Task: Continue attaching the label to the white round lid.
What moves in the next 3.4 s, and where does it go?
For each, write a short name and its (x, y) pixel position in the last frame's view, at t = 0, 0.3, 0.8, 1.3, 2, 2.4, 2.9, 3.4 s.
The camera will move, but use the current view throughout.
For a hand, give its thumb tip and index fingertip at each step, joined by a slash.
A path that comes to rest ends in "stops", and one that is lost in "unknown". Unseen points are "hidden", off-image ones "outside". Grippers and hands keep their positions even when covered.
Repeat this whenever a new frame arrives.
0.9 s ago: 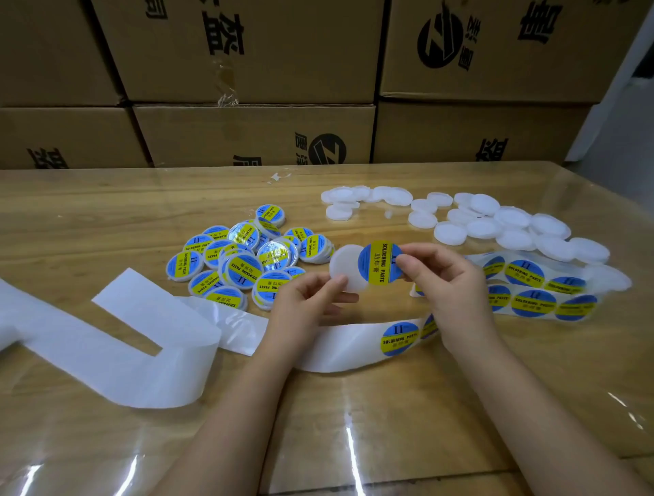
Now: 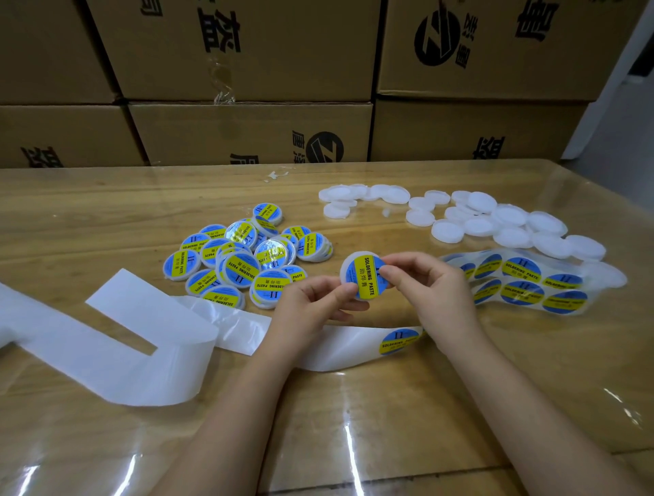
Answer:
white round lid: (363, 275) (365, 277) (368, 277) (357, 273) (358, 304) (356, 299) (339, 279) (358, 284)
round blue and yellow label: (367, 276) (368, 278) (369, 277) (357, 273) (359, 305) (357, 299) (340, 279) (358, 284)
left hand: (356, 285)/(365, 288) (360, 287)/(366, 289) (357, 281)/(364, 288) (340, 264)/(350, 282) (354, 264)/(343, 298) (338, 260)/(342, 298) (325, 259)/(335, 276) (354, 276)/(361, 290)
right hand: (381, 268)/(379, 260) (379, 270)/(379, 266) (366, 275)/(372, 248) (367, 276)/(361, 252) (359, 273)/(379, 289) (363, 268)/(376, 283) (344, 281)/(338, 254) (377, 260)/(360, 260)

